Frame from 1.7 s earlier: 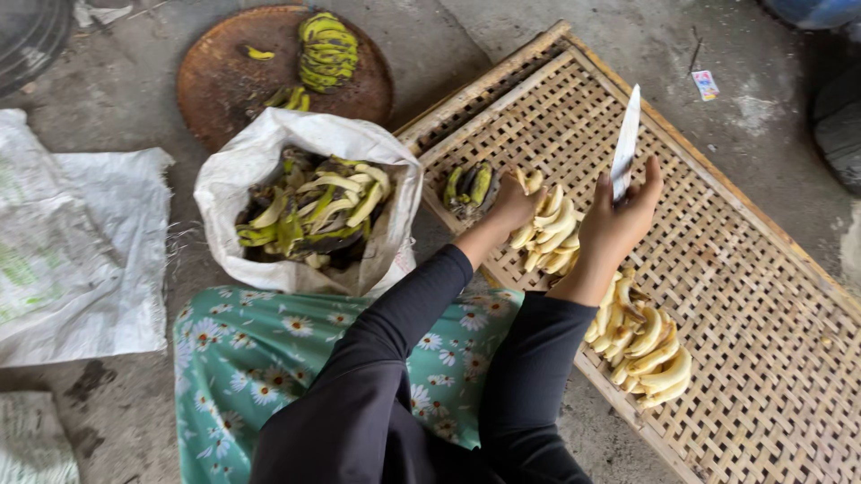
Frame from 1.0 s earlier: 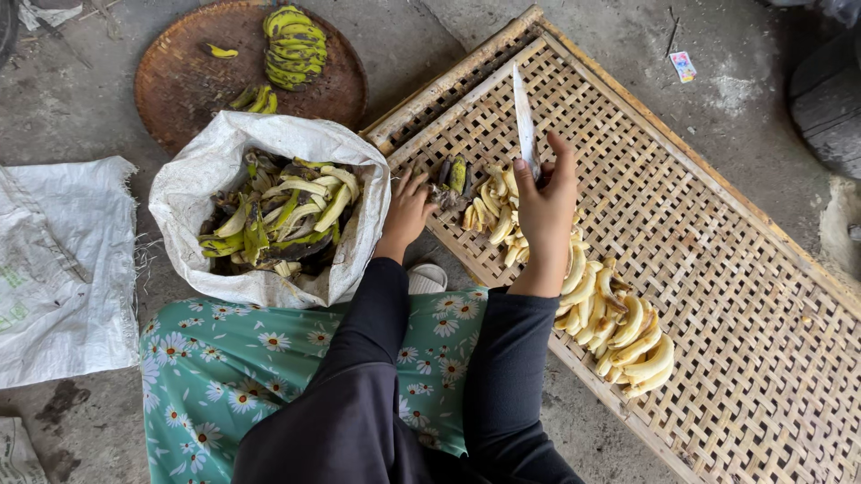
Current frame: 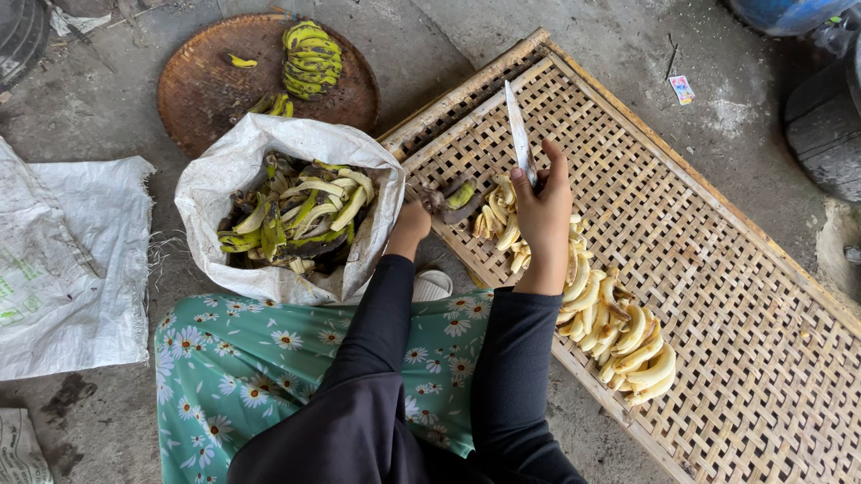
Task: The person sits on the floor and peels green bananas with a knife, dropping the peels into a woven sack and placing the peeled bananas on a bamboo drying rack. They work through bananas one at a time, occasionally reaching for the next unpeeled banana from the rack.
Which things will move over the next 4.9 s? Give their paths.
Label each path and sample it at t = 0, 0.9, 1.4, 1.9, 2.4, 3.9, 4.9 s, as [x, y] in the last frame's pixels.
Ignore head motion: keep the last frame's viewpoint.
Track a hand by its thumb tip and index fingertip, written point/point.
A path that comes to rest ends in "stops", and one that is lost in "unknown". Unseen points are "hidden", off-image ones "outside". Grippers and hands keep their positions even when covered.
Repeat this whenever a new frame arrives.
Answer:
kitchen knife with dark handle: [519, 145] [332, 208] [278, 227] [298, 183] [253, 217] [316, 170] [342, 155]
small dark-skinned banana: [420, 199] [336, 206] [286, 241] [234, 205] [181, 206] [186, 243] [205, 229]
left hand: [434, 203]/[425, 223] [330, 192]/[350, 182] [274, 214]/[297, 207] [273, 214]/[246, 188] [243, 221]/[223, 201] [211, 250]/[173, 225] [186, 241]/[173, 223]
right hand: [516, 170]/[546, 142] [345, 230]/[342, 177] [304, 240]/[300, 217] [296, 175]/[318, 153] [271, 229]/[250, 194] [307, 167]/[300, 146] [323, 168]/[322, 167]

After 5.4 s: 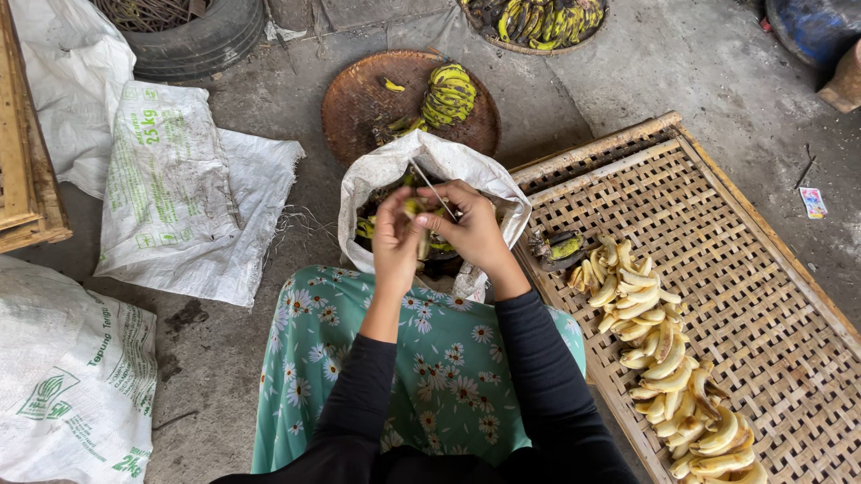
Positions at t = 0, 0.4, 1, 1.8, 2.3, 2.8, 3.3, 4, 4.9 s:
kitchen knife with dark handle: [443, 202] [462, 184] [465, 189] [404, 207] [460, 218] [723, 251] [710, 231] [608, 185] [474, 176]
small dark-skinned banana: [412, 208] [406, 208] [391, 210] [402, 204] [426, 185] [609, 251] [611, 246] hidden hidden
small green banana: [565, 247] [565, 247] [565, 247] [565, 247] [565, 247] [565, 247] [589, 255] [551, 176] [357, 207]
pair of blackened bananas: [564, 254] [564, 254] [564, 254] [564, 254] [564, 254] [564, 254] [589, 247] [615, 154] [433, 165]
left hand: [418, 215]/[408, 194] [409, 210]/[408, 193] [385, 210]/[387, 196] [397, 206]/[400, 190] [428, 188]/[443, 167] [613, 257]/[603, 230] [562, 254]/[559, 240] [559, 197]/[561, 167] [348, 191]/[370, 177]
right hand: [421, 218]/[423, 194] [441, 193]/[435, 199] [452, 189]/[450, 173] [416, 223]/[407, 189] [470, 208]/[484, 169] [752, 250]/[769, 238] [735, 232]/[744, 217] [576, 189]/[580, 188] [441, 192]/[449, 185]

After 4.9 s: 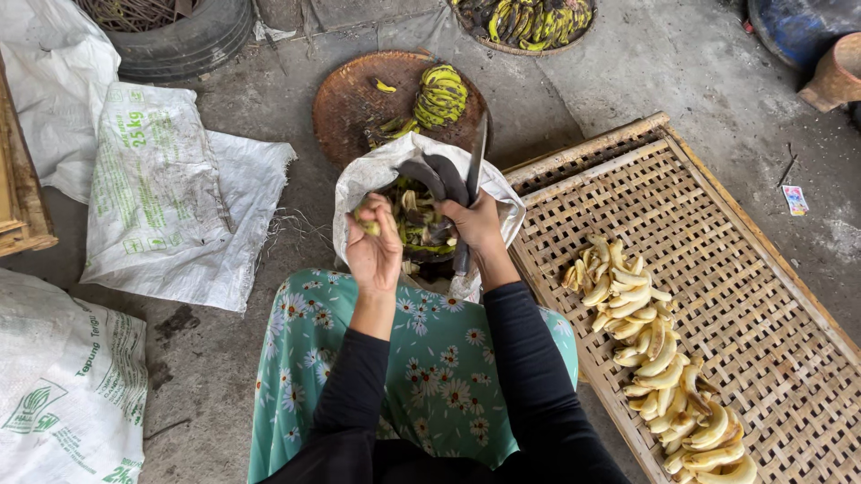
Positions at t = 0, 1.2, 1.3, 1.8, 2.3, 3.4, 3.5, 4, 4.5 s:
kitchen knife with dark handle: [472, 186] [431, 189] [442, 199] [453, 189] [492, 182] [459, 204] [460, 178] [525, 182] [451, 195]
small green banana: [367, 221] [417, 209] [418, 213] [399, 195] [402, 202] [425, 210] [424, 205] [384, 213] [397, 202]
left hand: [353, 202]/[374, 189] [402, 219]/[418, 201] [419, 221]/[426, 199] [399, 204]/[391, 180] [388, 207]/[394, 186] [435, 218]/[421, 196] [430, 220]/[413, 190] [399, 213]/[379, 199] [357, 184]/[358, 171]
right hand: [440, 202]/[447, 195] [439, 198]/[433, 197] [452, 191]/[433, 205] [439, 196]/[452, 173] [467, 182]/[464, 191] [433, 203]/[435, 195] [441, 194]/[439, 196] [502, 165]/[495, 164] [421, 217]/[422, 197]

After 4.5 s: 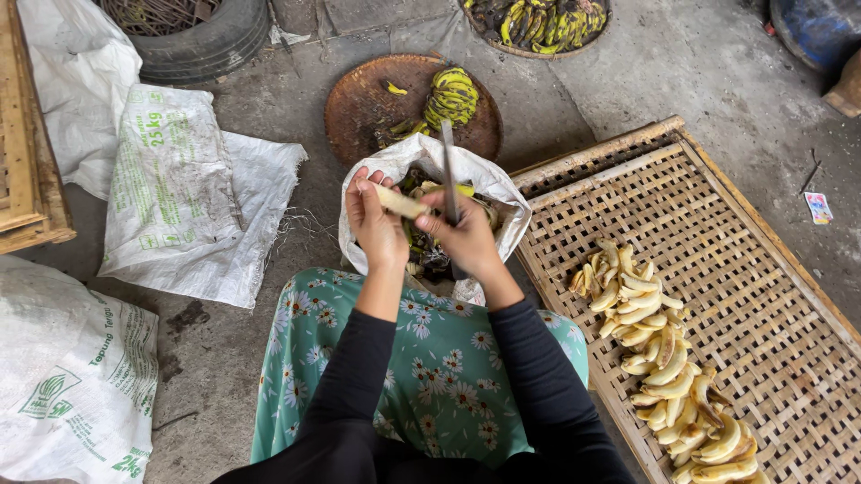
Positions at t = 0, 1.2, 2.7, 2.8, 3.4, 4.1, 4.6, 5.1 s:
kitchen knife with dark handle: [451, 195] [391, 213] [704, 251] [690, 237] [475, 192] [456, 190] [452, 186] [456, 191]
small green banana: [398, 202] [393, 203] [584, 267] stops
pair of blackened bananas: hidden [460, 221] [460, 221] [455, 219] [429, 207] [433, 211] [433, 198] [435, 197]
left hand: [359, 183]/[361, 170] [360, 172]/[379, 162] [593, 236]/[599, 211] [516, 211]/[516, 197] [392, 217]/[383, 203] [417, 240]/[426, 235] [418, 230]/[402, 209] [406, 215]/[403, 202]
right hand: [420, 217]/[422, 197] [415, 235]/[405, 198] [692, 253]/[736, 247] [677, 238]/[705, 230] [468, 215]/[479, 197] [435, 206]/[432, 211] [435, 181]/[434, 194] [443, 177]/[441, 197]

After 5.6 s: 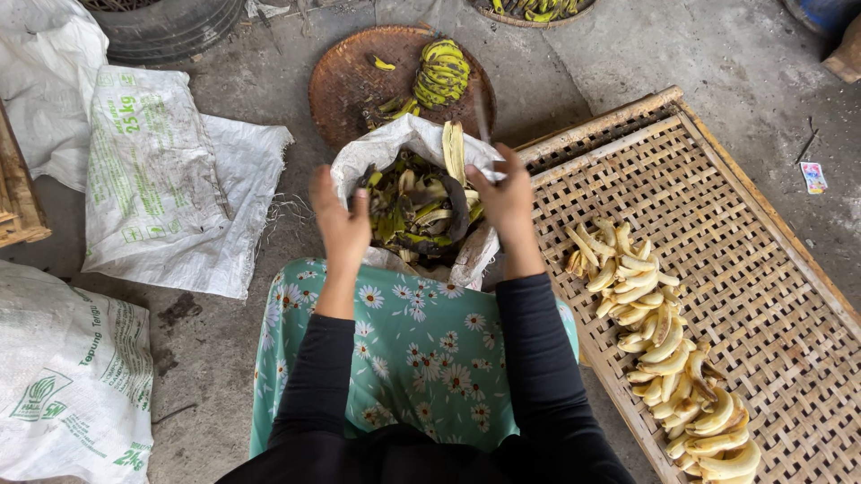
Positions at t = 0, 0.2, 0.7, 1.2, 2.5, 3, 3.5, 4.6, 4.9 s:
kitchen knife with dark handle: [491, 155] [525, 180] [479, 155] [466, 166] outside outside outside [555, 185] [547, 214]
white woven sack of peels: [420, 202] [423, 203] [381, 192] [392, 201] [381, 209] stops
bunch of green bananas: hidden hidden hidden hidden outside outside outside [541, 169] [527, 193]
left hand: [362, 185]/[321, 158] [350, 222]/[316, 216] [286, 195]/[297, 200] [310, 196]/[305, 207] [569, 444]/[579, 432] [571, 448]/[581, 436] [617, 468]/[628, 455] [290, 254]/[283, 239] [386, 238]/[383, 223]
right hand: [472, 167]/[501, 151] [501, 195]/[535, 191] [470, 153]/[476, 149] [448, 169]/[452, 170] outside outside outside [553, 191]/[557, 187] [540, 231]/[556, 212]

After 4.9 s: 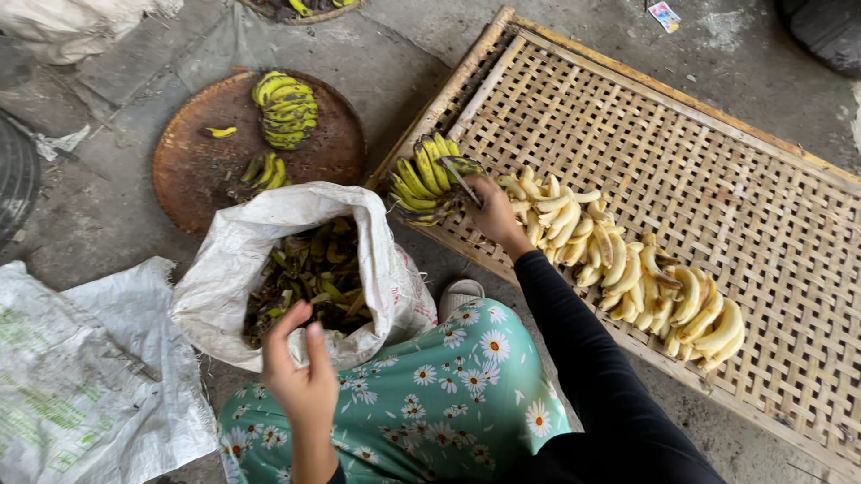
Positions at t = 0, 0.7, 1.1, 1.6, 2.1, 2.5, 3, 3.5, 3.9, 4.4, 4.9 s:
kitchen knife with dark handle: [463, 184] [460, 175] [509, 182] [415, 162] [315, 250] [290, 273] [292, 272] [349, 237] [324, 244] [342, 226] [328, 255]
large green banana: hidden hidden [515, 148] [358, 152] [271, 267] [289, 259] [285, 273] [198, 313] [252, 283] [320, 261] [323, 298]
left hand: [312, 324]/[300, 310] [289, 353]/[276, 340] [275, 369]/[262, 357] [300, 324]/[267, 296] [285, 273]/[250, 262] [294, 278]/[275, 252] [296, 276]/[277, 257] [197, 334]/[167, 321] [236, 294]/[217, 275] [307, 274]/[310, 261] [314, 300]/[316, 257]
right hand: [465, 204]/[469, 178] [476, 166]/[483, 162] [498, 149]/[498, 150] [378, 200]/[379, 188] [321, 264]/[307, 223] [300, 289]/[296, 239] [296, 290]/[310, 256] [340, 205]/[336, 229] [309, 257]/[303, 230] [322, 245]/[322, 248] [314, 277]/[321, 279]

